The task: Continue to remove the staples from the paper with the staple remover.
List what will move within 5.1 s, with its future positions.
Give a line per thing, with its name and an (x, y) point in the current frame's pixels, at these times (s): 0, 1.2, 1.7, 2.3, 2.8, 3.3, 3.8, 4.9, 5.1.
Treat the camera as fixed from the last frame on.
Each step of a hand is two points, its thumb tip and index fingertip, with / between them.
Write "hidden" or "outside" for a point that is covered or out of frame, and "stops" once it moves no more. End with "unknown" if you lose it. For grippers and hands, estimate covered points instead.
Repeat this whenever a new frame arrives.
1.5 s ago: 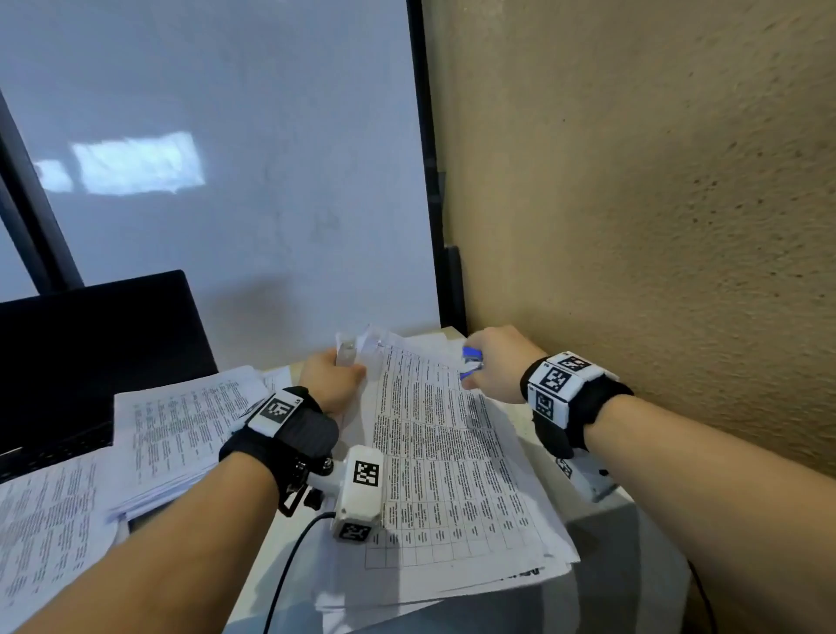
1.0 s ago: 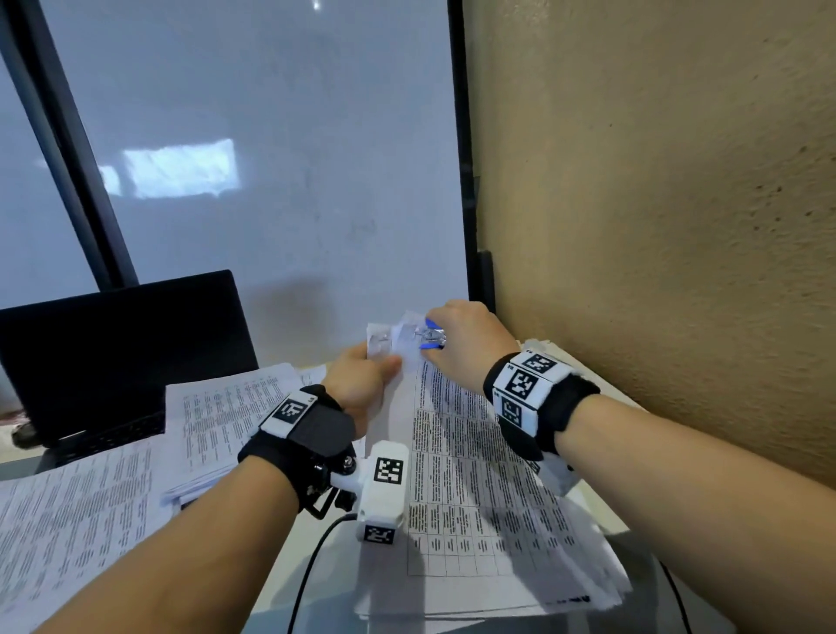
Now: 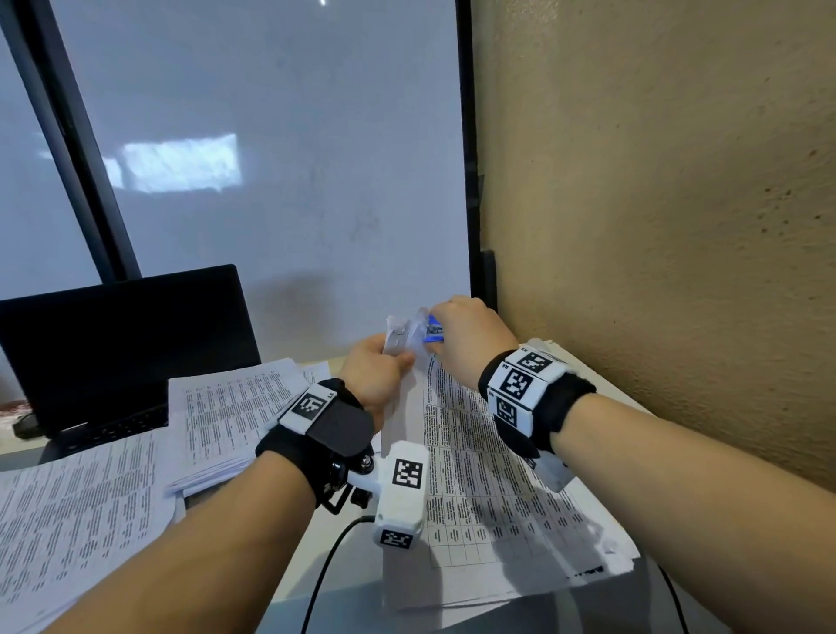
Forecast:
blue staple remover: (434, 331) (483, 343) (592, 419) (499, 424) (484, 438) (509, 421) (327, 323) (321, 417) (324, 417)
printed paper packet: (483, 471) (479, 487) (482, 488) (457, 475) (457, 487) (464, 443) (292, 324) (274, 379) (274, 378)
left hand: (408, 365)/(425, 351) (414, 368)/(425, 373) (410, 369)/(406, 391) (386, 384)/(361, 367) (401, 428)/(380, 433) (398, 392)/(382, 394) (220, 303)/(207, 303) (158, 339)/(116, 284) (150, 341)/(117, 307)
right hand: (427, 336)/(430, 322) (480, 333)/(472, 340) (584, 423)/(601, 418) (481, 434)/(504, 432) (470, 445)/(500, 433) (493, 428)/(508, 425) (309, 330)/(313, 325) (307, 424)/(317, 415) (313, 424)/(317, 412)

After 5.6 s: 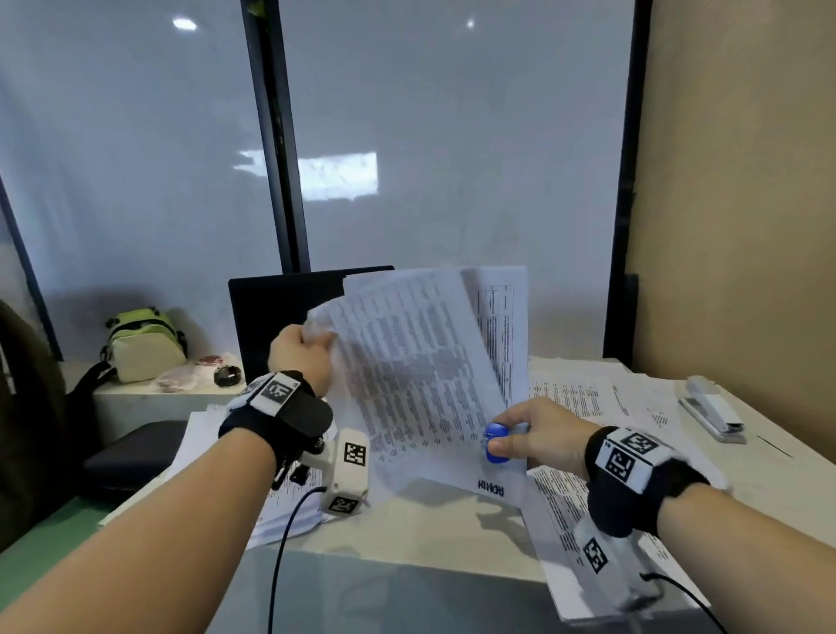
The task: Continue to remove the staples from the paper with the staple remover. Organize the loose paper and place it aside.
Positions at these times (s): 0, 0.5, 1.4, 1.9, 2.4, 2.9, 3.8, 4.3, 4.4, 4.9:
blue staple remover: (498, 442) (451, 381) (436, 443) (537, 456) (556, 468) (549, 474) (611, 459) (608, 460) (612, 461) (598, 383)
printed paper packet: (451, 366) (414, 376) (410, 389) stops
printed paper sheet: hidden (310, 432) (288, 469) (215, 445) (223, 467) (225, 464) (273, 465) stops
printed paper packet: (594, 529) (594, 529) (594, 529) (594, 529) (594, 529) (594, 529) (594, 529) (619, 512) (619, 512) (617, 491)
left hand: (332, 330)/(323, 347) (239, 371)/(233, 360) (253, 484)/(264, 449) (347, 468)/(348, 439) (373, 494)/(356, 431) (346, 451)/(366, 453) (528, 459)/(497, 447) (542, 431)/(547, 416) (543, 408)/(549, 398) (540, 386)/(561, 367)
right hand: (486, 445)/(485, 437) (438, 379)/(451, 382) (422, 448)/(441, 450) (522, 455)/(549, 462) (540, 473)/(563, 470) (534, 475)/(563, 459) (593, 465)/(616, 459) (592, 463)/(616, 458) (597, 466)/(616, 460) (583, 397)/(594, 390)

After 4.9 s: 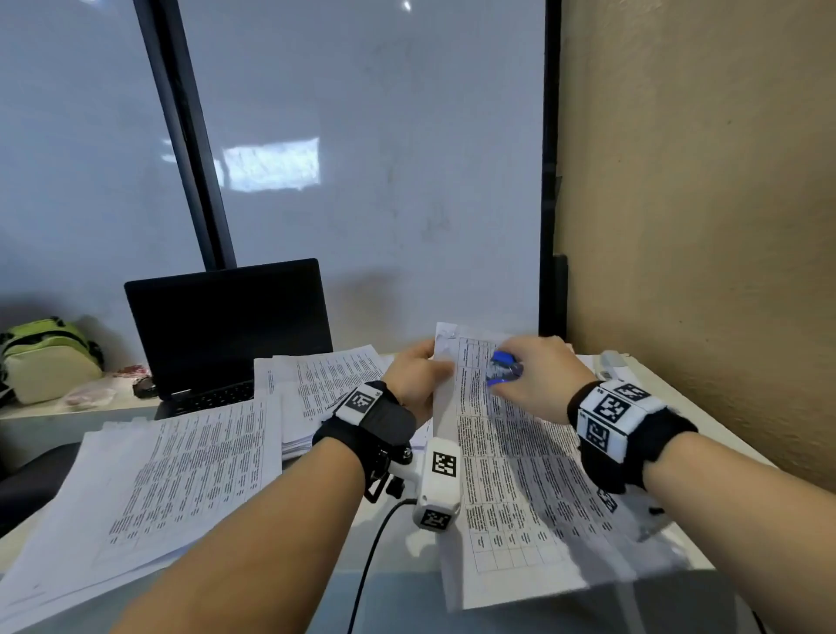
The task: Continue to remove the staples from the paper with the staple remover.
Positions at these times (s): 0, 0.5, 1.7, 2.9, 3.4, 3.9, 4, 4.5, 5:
blue staple remover: (503, 367) (466, 326) (478, 334) (628, 462) hidden hidden hidden hidden hidden
printed paper packet: (529, 471) (536, 469) (512, 492) (524, 463) (472, 391) (424, 382) (429, 383) (423, 384) (406, 398)
left hand: (450, 375)/(469, 354) (444, 333)/(469, 329) (444, 348)/(462, 354) (437, 339)/(446, 357) (395, 306)/(391, 311) (354, 313)/(315, 257) (358, 320)/(340, 263) (360, 318)/(341, 300) (301, 334)/(288, 337)
right hand: (489, 383)/(500, 375) (458, 332)/(469, 323) (478, 331)/(473, 333) (632, 463)/(639, 456) (537, 344)/(537, 327) (464, 354)/(468, 332) (465, 355)/(469, 334) (464, 353)/(460, 332) (454, 403)/(447, 384)

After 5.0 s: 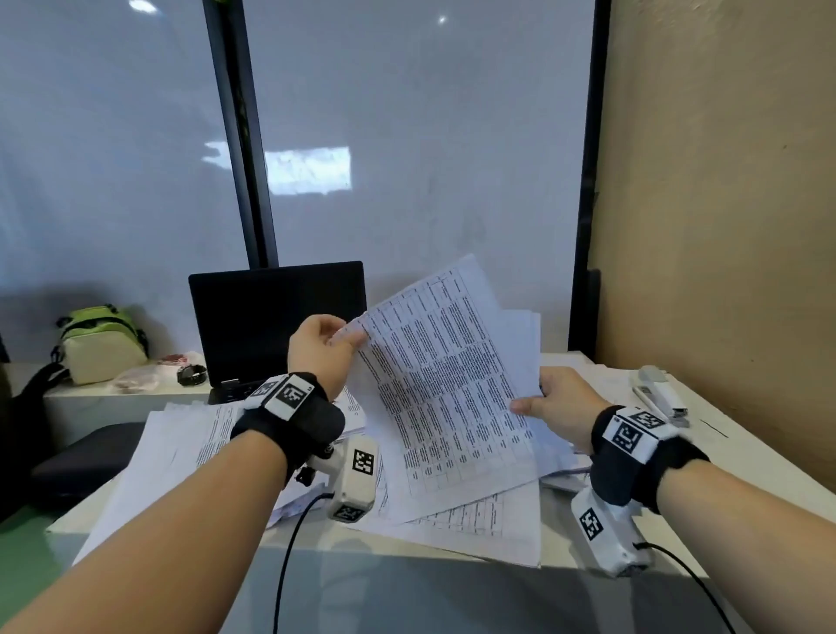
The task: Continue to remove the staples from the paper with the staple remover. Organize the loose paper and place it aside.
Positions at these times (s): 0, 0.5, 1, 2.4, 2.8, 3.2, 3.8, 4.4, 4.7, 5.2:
printed paper packet: (451, 399) (406, 365) (390, 378) (459, 392) (492, 389) (440, 377) (382, 367) (411, 351) (417, 393) (376, 375)
printed paper sheet: hidden hidden hidden hidden (370, 410) (280, 457) (285, 464) (204, 470) stops
left hand: (363, 331)/(350, 333) (330, 367)/(330, 378) (310, 381)/(302, 398) (366, 360)/(365, 367) (283, 373)/(290, 367) (198, 401)/(185, 371) (281, 467)/(254, 450) (373, 341)/(361, 341) (382, 447)/(373, 430) (340, 404)/(337, 407)
right hand: (504, 405)/(497, 387) (488, 354)/(478, 356) (463, 339)/(453, 339) (534, 358)/(526, 351) (526, 323)/(524, 327) (481, 302)/(496, 311) (436, 301)/(437, 311) (454, 322)/(453, 307) (464, 439)/(460, 420) (435, 371)/(431, 369)

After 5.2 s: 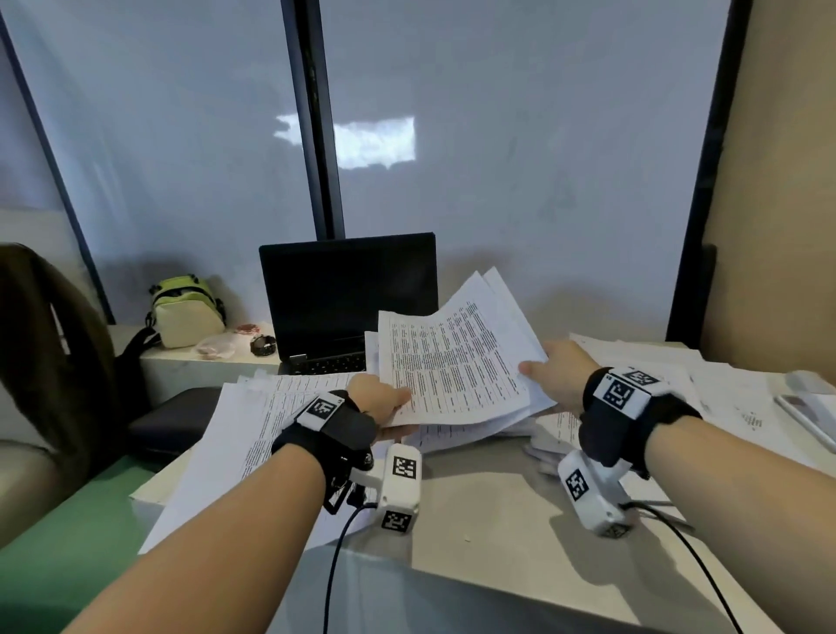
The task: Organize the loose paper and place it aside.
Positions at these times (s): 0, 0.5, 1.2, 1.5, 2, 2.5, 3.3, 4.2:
printed paper packet: (455, 363) (460, 384) (434, 372) stops
printed paper packet: hidden (624, 402) (624, 402) (624, 402) (641, 405) (680, 435) (680, 379) (663, 445)
left hand: (412, 392)/(408, 395) (458, 438)/(435, 385) (529, 422)/(516, 401) (583, 449)/(582, 433) (589, 421)/(576, 434) (601, 380)/(595, 393) (597, 362)/(560, 358) (589, 338)/(597, 348)
right hand: (522, 363)/(516, 359) (551, 384)/(535, 366) (671, 483)/(665, 463) (684, 490)/(675, 466) (681, 484)/(681, 464) (790, 392)/(757, 364) (826, 405)/(830, 382) (822, 518)/(823, 468)

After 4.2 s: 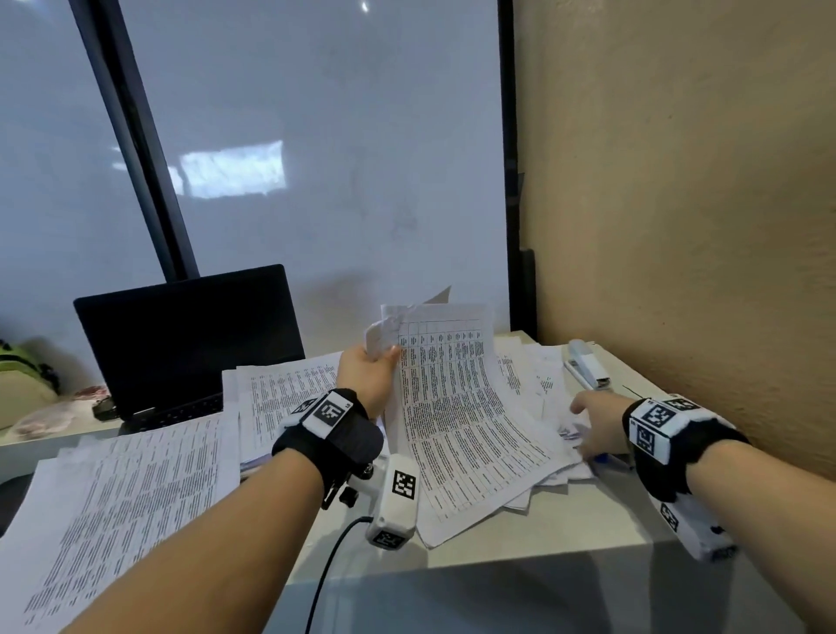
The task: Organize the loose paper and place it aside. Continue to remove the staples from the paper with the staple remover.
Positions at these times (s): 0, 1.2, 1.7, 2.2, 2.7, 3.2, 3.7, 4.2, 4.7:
blue staple remover: hidden (464, 309) (433, 313) (427, 326) (418, 315) (412, 327) (412, 332) (424, 329) (419, 337)
printed paper packet: (460, 418) (508, 432) (499, 438) (494, 446) (486, 440) (484, 447) (484, 448) (485, 449) (485, 456)
left hand: (396, 343)/(404, 351) (419, 330)/(438, 325) (419, 325)/(437, 331) (417, 329)/(433, 341) (400, 330)/(419, 330) (404, 325)/(422, 336) (409, 326)/(428, 336) (408, 325)/(428, 335) (406, 331)/(424, 344)
right hand: (574, 446)/(578, 409) (453, 329)/(454, 299) (443, 316)/(439, 300) (438, 323)/(429, 311) (424, 330)/(422, 309) (433, 326)/(423, 313) (443, 355)/(430, 346) (436, 339)/(429, 319) (434, 340)/(424, 321)

